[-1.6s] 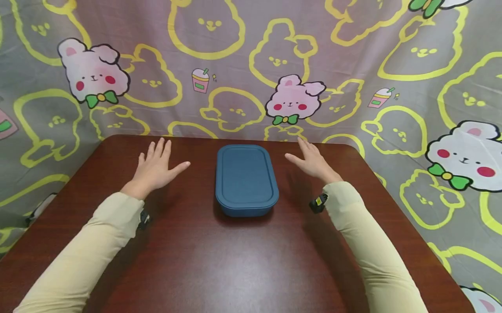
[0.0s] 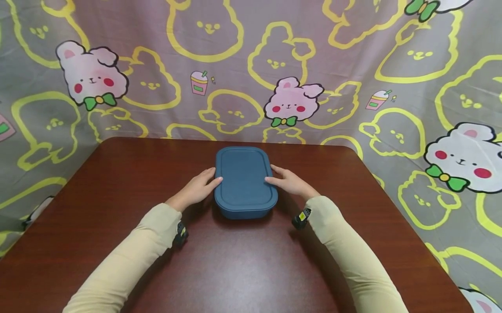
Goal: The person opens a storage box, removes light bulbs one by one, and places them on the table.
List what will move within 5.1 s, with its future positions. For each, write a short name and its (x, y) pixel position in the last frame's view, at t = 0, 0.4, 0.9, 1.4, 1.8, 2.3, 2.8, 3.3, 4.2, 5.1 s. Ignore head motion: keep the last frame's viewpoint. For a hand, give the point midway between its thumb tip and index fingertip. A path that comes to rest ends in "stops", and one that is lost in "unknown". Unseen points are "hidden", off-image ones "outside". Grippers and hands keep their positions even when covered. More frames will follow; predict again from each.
blue box lid: (245, 177) (245, 176) (246, 173) (245, 168) (233, 162) (195, 159) (168, 166) (161, 180) (161, 191) (162, 192)
left hand: (217, 172) (217, 172) (217, 168) (216, 162) (202, 157) (163, 154) (137, 162) (133, 176) (134, 192) (133, 188)
right hand: (267, 171) (267, 171) (269, 167) (269, 163) (261, 156) (225, 153) (200, 163) (187, 181) (179, 193) (187, 175)

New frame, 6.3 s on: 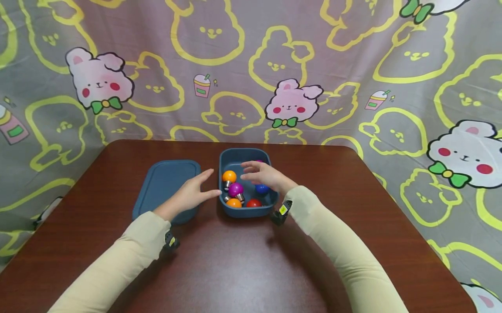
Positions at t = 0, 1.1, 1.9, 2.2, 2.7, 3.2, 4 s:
purple light bulb: (236, 191) (234, 191) (255, 166) (269, 159) (285, 161) (289, 172) (289, 177)
left hand: (216, 180) (225, 190) (225, 189) unknown
right hand: (239, 172) (232, 189) (253, 162) (268, 153) (285, 156) (290, 167) (288, 171)

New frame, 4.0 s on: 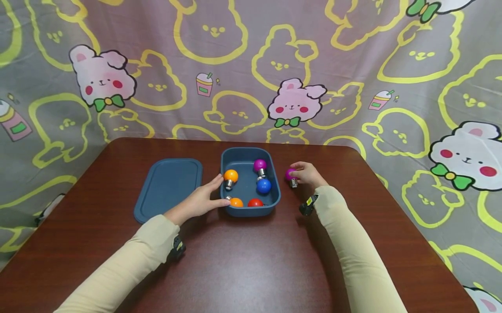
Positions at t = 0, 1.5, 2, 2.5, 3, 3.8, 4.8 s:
right hand: (290, 170) (293, 171) (294, 172) (298, 170) (298, 150) (245, 178) (231, 201)

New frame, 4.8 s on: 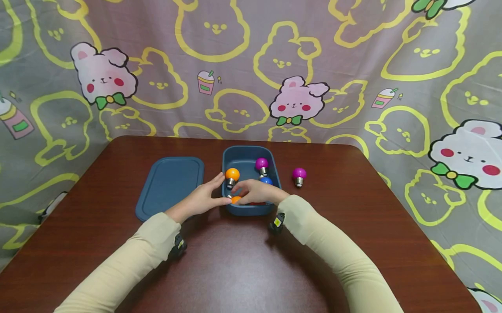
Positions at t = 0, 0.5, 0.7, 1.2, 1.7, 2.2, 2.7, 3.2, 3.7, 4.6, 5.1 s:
orange light bulb: (236, 200) (247, 187) (258, 178) (298, 163) (321, 166) (321, 175) (316, 178) (316, 179) (315, 179) (318, 180) (321, 181)
right hand: (233, 200) (245, 184) (257, 174) (298, 158) (323, 160) (322, 169) (318, 172) (316, 171) (315, 172) (316, 172) (319, 174)

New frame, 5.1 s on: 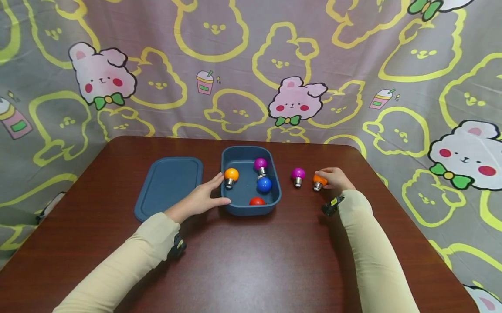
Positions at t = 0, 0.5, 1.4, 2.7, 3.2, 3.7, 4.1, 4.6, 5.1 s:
red light bulb: (257, 202) (257, 202) (257, 202) (257, 202) (252, 201) (259, 188) (285, 173) (325, 163) (339, 174)
right hand: (317, 173) (319, 175) (328, 162) (246, 197) (249, 203) (255, 184) (284, 167) (325, 157) (339, 169)

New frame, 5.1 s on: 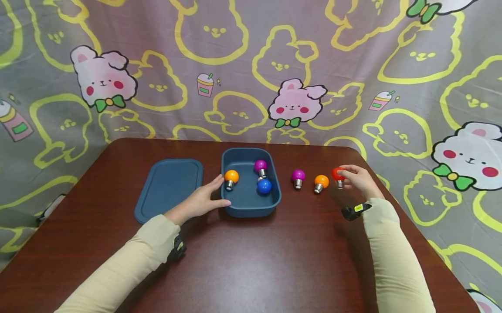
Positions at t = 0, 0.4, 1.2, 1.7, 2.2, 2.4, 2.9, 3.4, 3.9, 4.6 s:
red light bulb: (339, 176) (339, 185) stops
right hand: (339, 170) (339, 180) (337, 181) (338, 180) (337, 180) (337, 180) (339, 172) (316, 156) (279, 158) (255, 175)

